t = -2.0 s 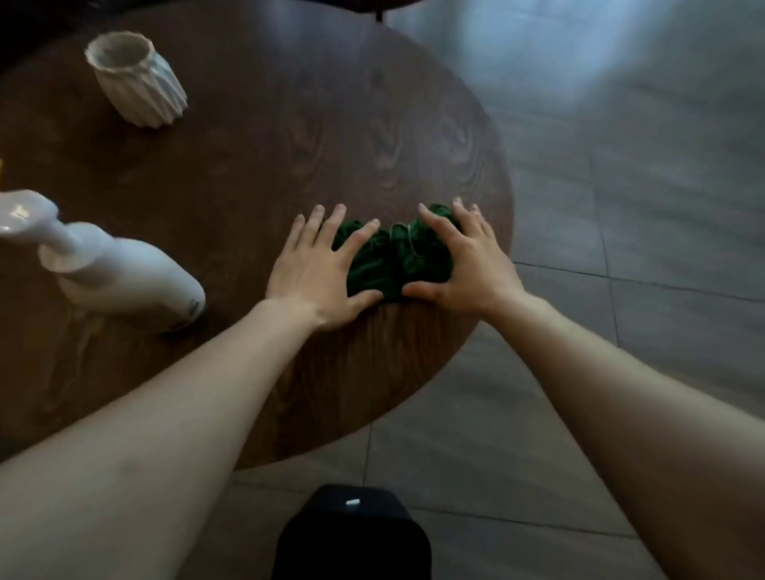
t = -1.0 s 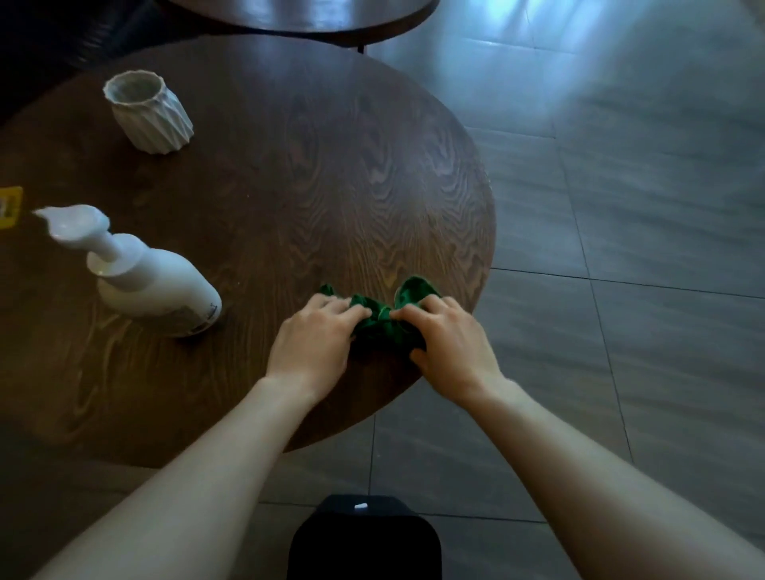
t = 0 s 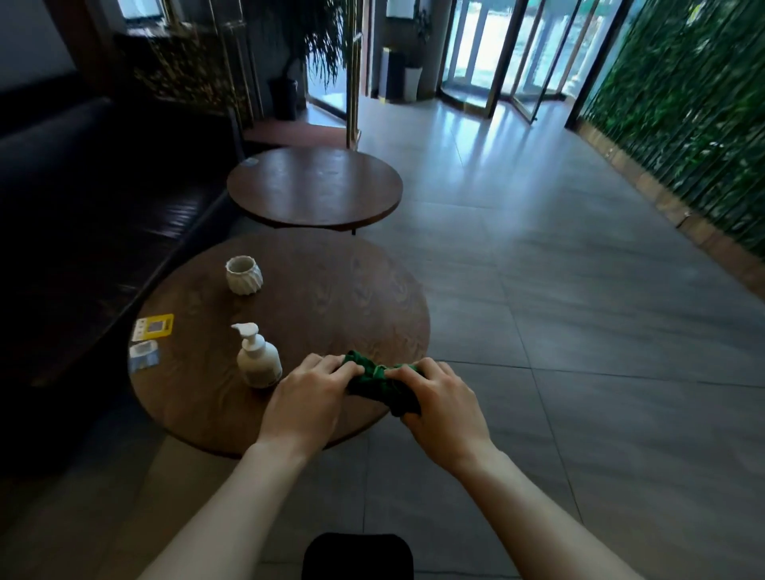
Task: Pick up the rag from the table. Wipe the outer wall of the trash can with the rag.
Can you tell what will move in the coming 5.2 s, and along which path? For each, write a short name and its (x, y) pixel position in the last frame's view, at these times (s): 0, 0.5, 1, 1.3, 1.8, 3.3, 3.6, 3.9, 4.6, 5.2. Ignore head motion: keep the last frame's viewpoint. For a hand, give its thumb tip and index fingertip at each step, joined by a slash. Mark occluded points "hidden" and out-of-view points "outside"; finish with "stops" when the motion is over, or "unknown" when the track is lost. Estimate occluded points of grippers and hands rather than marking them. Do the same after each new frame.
green rag: (379, 385) (482, 455) (490, 464) (405, 476) (326, 541) (380, 547) (377, 548) (374, 546) (383, 570) (425, 569)
left hand: (333, 392)/(357, 367) (462, 500)/(446, 454) (414, 487)/(455, 434) (319, 509)/(359, 457) (246, 571)/(284, 519) (346, 568)/(366, 545) (348, 567)/(366, 546) (350, 558)/(367, 543) outside/(379, 561) outside
right hand: (398, 408)/(387, 367) (494, 480)/(479, 417) (512, 495)/(502, 422) (432, 510)/(426, 440) outside/(352, 511) (392, 571)/(390, 541) (391, 570)/(384, 543) (385, 564)/(378, 540) (391, 565)/(387, 552) (424, 570)/(426, 554)

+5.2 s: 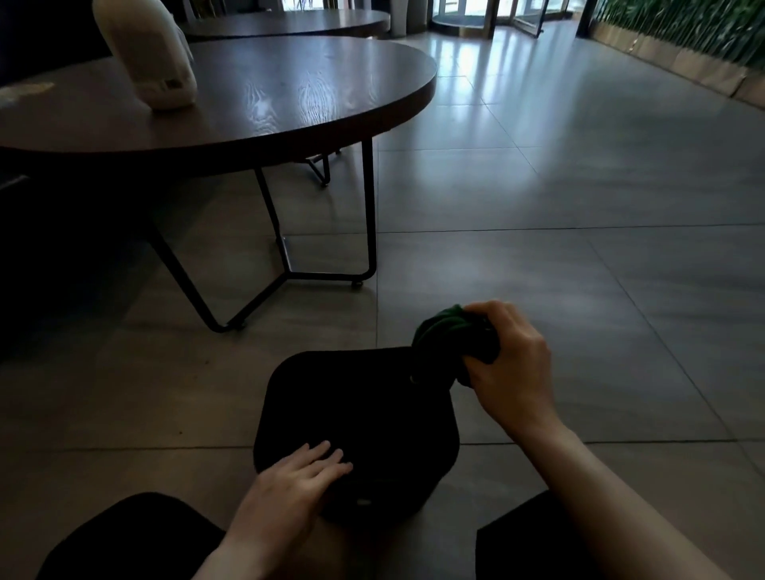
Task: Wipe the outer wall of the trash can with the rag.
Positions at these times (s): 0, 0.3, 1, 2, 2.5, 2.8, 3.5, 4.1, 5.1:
green rag: (466, 342) (468, 329) (352, 362) (353, 458) (357, 478) (374, 371) (360, 445) (369, 453) (370, 367)
black trash can: (359, 433) (354, 440) (338, 430) (343, 433) (346, 433) stops
left hand: (324, 497)/(352, 477) (343, 415)/(348, 395) (300, 404)/(309, 329) (301, 404)/(323, 334) (303, 406)/(328, 337) (303, 404)/(330, 336) (304, 403)/(332, 339) (307, 403)/(336, 338) (310, 399)/(337, 339)
right hand: (464, 347)/(466, 313) (479, 333)/(483, 296) (360, 373)/(345, 339) (337, 507)/(309, 497) (351, 526)/(327, 521) (354, 399)/(344, 363) (344, 499)/(312, 490) (358, 505)/(326, 494) (341, 402)/(331, 367)

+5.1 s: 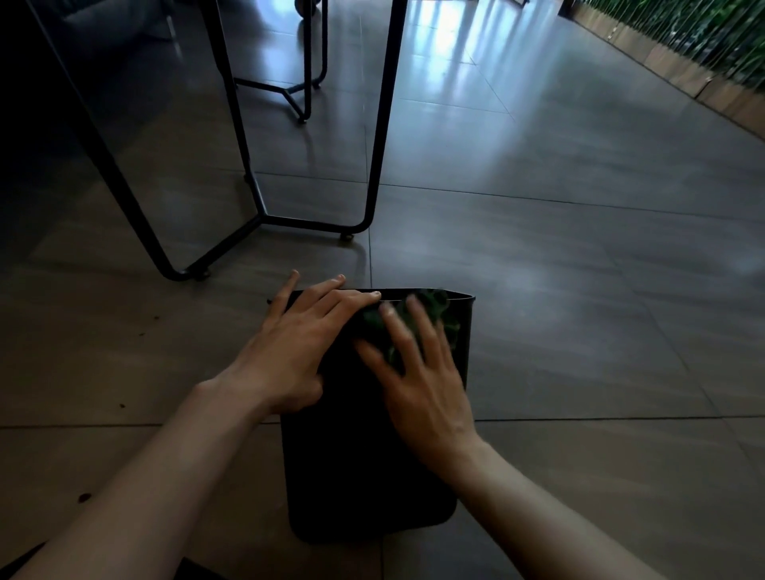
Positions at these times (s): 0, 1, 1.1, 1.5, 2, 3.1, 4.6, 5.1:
green rag: (412, 329) (431, 328) (401, 376) (436, 337) (438, 344) (513, 347) (369, 329) (388, 360)
black trash can: (371, 414) (381, 417) (381, 416) (382, 420) (380, 416) (360, 433) (340, 415) (341, 423)
left hand: (330, 368)/(379, 288) (334, 376)/(385, 293) (327, 374)/(386, 297) (333, 378)/(390, 297) (335, 380)/(385, 294) (317, 377)/(350, 317) (326, 345)/(357, 264) (320, 348)/(357, 270)
right hand: (369, 372)/(361, 327) (392, 366)/(384, 325) (363, 427)/(346, 401) (401, 372)/(394, 333) (403, 378)/(395, 339) (503, 351)/(472, 306) (333, 401)/(345, 329) (358, 409)/(343, 382)

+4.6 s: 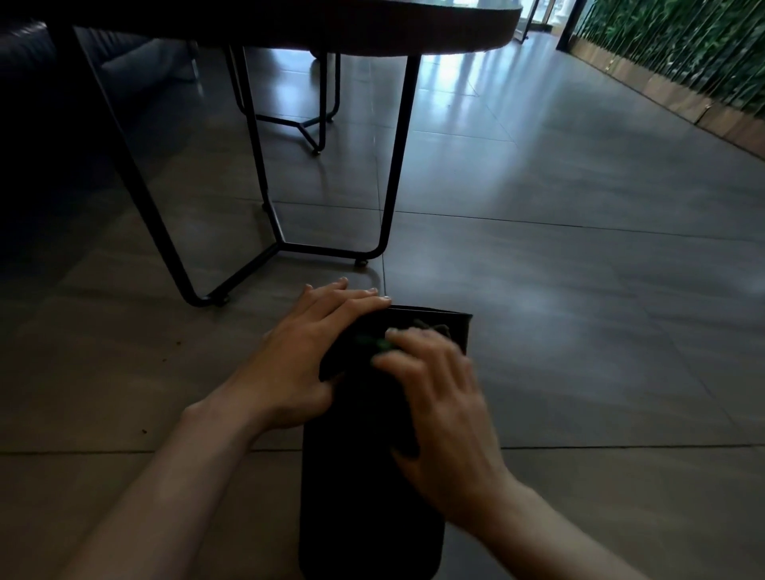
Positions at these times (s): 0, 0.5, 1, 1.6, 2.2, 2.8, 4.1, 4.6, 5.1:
green rag: (400, 356) (416, 386) (404, 448) (413, 468) (401, 427) (409, 397) (418, 372) (429, 348) (428, 325)
left hand: (356, 372)/(387, 293) (351, 375)/(387, 299) (347, 375)/(377, 295) (347, 367)/(373, 286) (347, 366)/(375, 288) (348, 364)/(376, 287) (345, 367)/(379, 292) stops
right hand: (366, 428)/(378, 357) (387, 436)/(372, 409) (392, 504)/(366, 495) (396, 515)/(373, 504) (390, 489)/(361, 478) (385, 459)/(360, 438) (382, 421)/(373, 393) (404, 388)/(393, 360) (395, 359)/(390, 324)

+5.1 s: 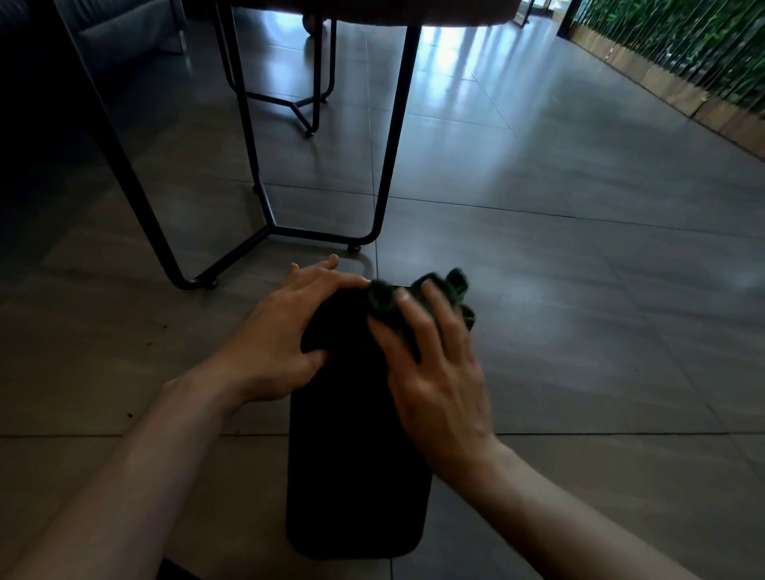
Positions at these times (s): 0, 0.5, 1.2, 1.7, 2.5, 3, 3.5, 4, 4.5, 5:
green rag: (421, 311) (429, 311) (397, 395) (410, 350) (415, 471) (517, 329) (467, 380) (439, 352) (376, 324) (395, 365)
black trash can: (363, 421) (366, 419) (364, 418) (363, 416) (365, 419) (339, 423) (332, 408) (358, 399) (342, 394) (341, 391)
left hand: (338, 350)/(372, 277) (340, 350)/(371, 275) (338, 353)/(370, 274) (336, 348)/(369, 273) (341, 359)/(371, 279) (303, 362)/(332, 302) (283, 334)/(302, 290) (359, 345)/(380, 286) (302, 337)/(334, 285) (281, 346)/(330, 288)
right hand: (386, 344)/(381, 309) (400, 343)/(396, 304) (362, 453)/(347, 433) (372, 397)/(364, 368) (380, 525)/(365, 518) (502, 310)/(512, 291) (439, 348)/(420, 337) (408, 311)/(383, 286) (351, 356)/(363, 332) (374, 402)/(365, 394)

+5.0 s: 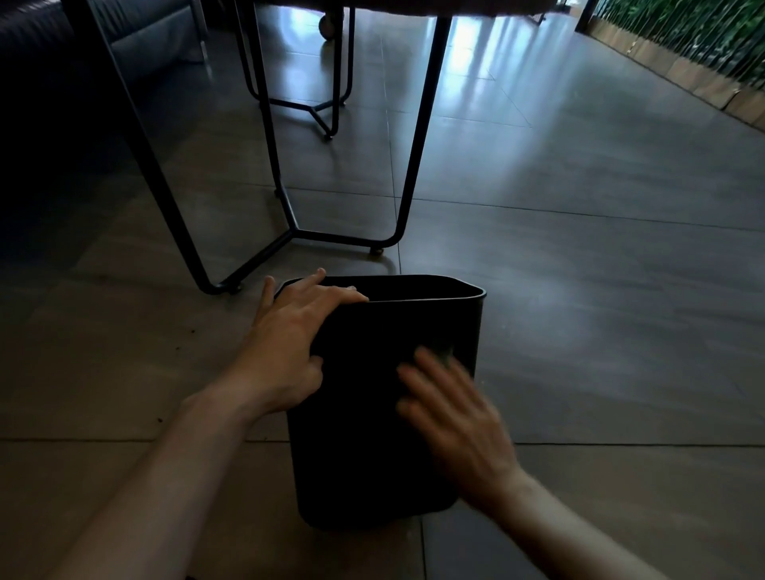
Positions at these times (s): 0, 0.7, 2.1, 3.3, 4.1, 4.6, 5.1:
green rag: (433, 373) (400, 405) (436, 391) (387, 462) (449, 313) (435, 384) (429, 424)
right hand: (412, 411)/(402, 403) (380, 459)/(363, 444) (418, 426)/(393, 395) (369, 501)/(334, 483) (431, 351)/(432, 302) (421, 424)/(394, 392) (408, 468)/(378, 432)

